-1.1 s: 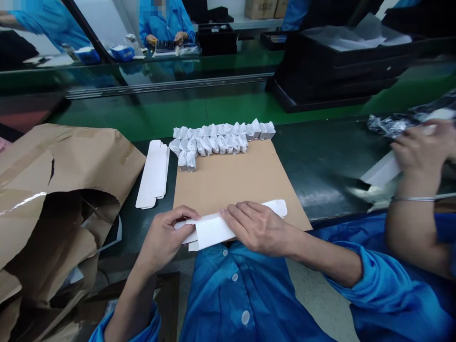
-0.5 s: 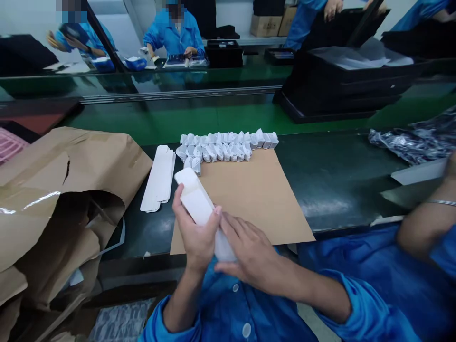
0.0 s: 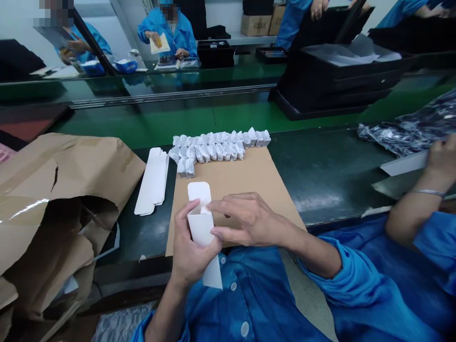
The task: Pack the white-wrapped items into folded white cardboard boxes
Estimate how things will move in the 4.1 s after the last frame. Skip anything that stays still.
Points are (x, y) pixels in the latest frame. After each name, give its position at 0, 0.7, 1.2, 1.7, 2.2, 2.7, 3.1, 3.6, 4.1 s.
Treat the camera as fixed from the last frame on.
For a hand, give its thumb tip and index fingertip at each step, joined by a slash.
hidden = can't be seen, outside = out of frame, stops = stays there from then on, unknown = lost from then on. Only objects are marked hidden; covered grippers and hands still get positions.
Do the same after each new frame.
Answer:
white cardboard box: (204, 237) (207, 243) (210, 243) (209, 249) (189, 224) (194, 212) (208, 220) (215, 216) (201, 226)
white-wrapped item: (181, 167) (181, 167) (181, 167) (181, 167) (181, 167) (213, 191) (214, 191) (218, 191) (218, 191)
white-wrapped item: (190, 167) (190, 167) (190, 167) (190, 167) (186, 169) (225, 192) (226, 188) (309, 112) (237, 208)
left hand: (216, 226)/(199, 203) (221, 230)/(185, 200) (222, 231)/(195, 194) (217, 236)/(197, 201) (168, 200)/(161, 193) (195, 223)/(193, 194) (213, 228)/(218, 211) (221, 224)/(224, 208) (206, 235)/(204, 209)
right hand: (213, 233)/(204, 212) (206, 216)/(206, 209) (210, 213)/(207, 211) (206, 236)/(199, 219) (197, 169)/(184, 166) (219, 189)/(215, 185) (229, 195)/(229, 188) (282, 128)/(271, 141) (244, 216)/(235, 197)

